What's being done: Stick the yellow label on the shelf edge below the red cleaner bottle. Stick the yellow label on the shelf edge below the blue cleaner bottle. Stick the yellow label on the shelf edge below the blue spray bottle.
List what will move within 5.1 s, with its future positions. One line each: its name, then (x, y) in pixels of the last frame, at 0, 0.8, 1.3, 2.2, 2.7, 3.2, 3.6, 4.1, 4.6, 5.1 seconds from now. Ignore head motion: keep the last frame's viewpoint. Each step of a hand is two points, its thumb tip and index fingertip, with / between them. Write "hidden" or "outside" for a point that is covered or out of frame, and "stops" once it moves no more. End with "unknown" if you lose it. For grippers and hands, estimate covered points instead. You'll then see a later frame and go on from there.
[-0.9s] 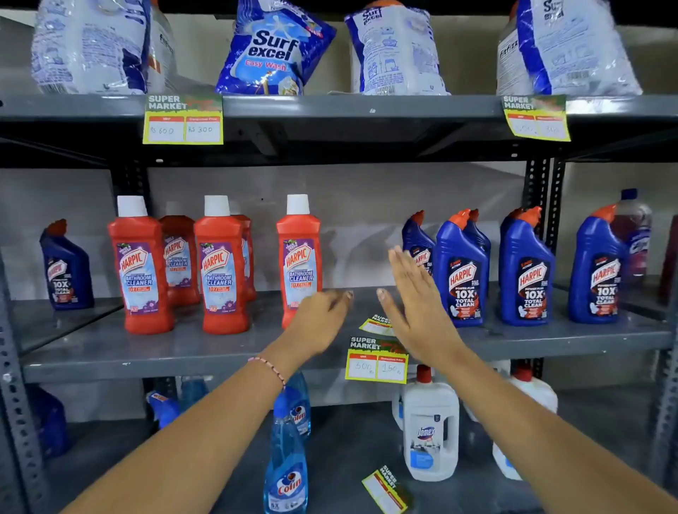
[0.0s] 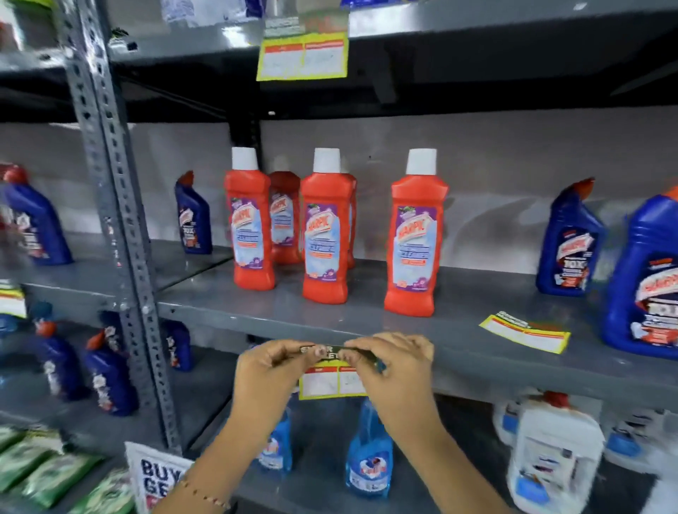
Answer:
yellow price label marked 300/150: (333, 376) (286, 346) stops
yellow supermarket price label: (525, 332) (525, 332) (497, 325) outside outside stops
left hand: (321, 355)/(321, 353) (262, 320)/(240, 324) (322, 326)/(334, 324) outside outside outside/(494, 512) outside outside (286, 505)/outside (270, 503)/(276, 498)
right hand: (346, 352)/(347, 348) (309, 330)/(314, 326) (513, 321)/(530, 320) outside outside outside outside outside outside outside

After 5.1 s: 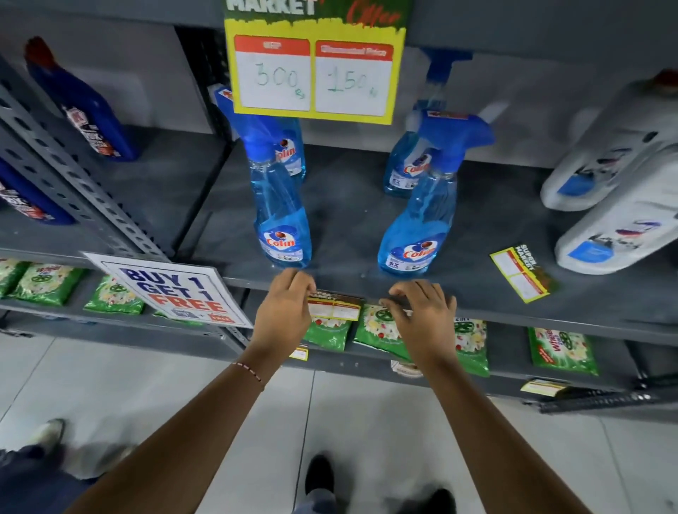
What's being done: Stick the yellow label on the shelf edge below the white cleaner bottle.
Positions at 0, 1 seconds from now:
yellow supermarket price label: (521, 272) (621, 361)
left hand: (302, 295)/(309, 290) (650, 349)/(650, 347)
right hand: (385, 302)/(395, 296) outside/(677, 349)

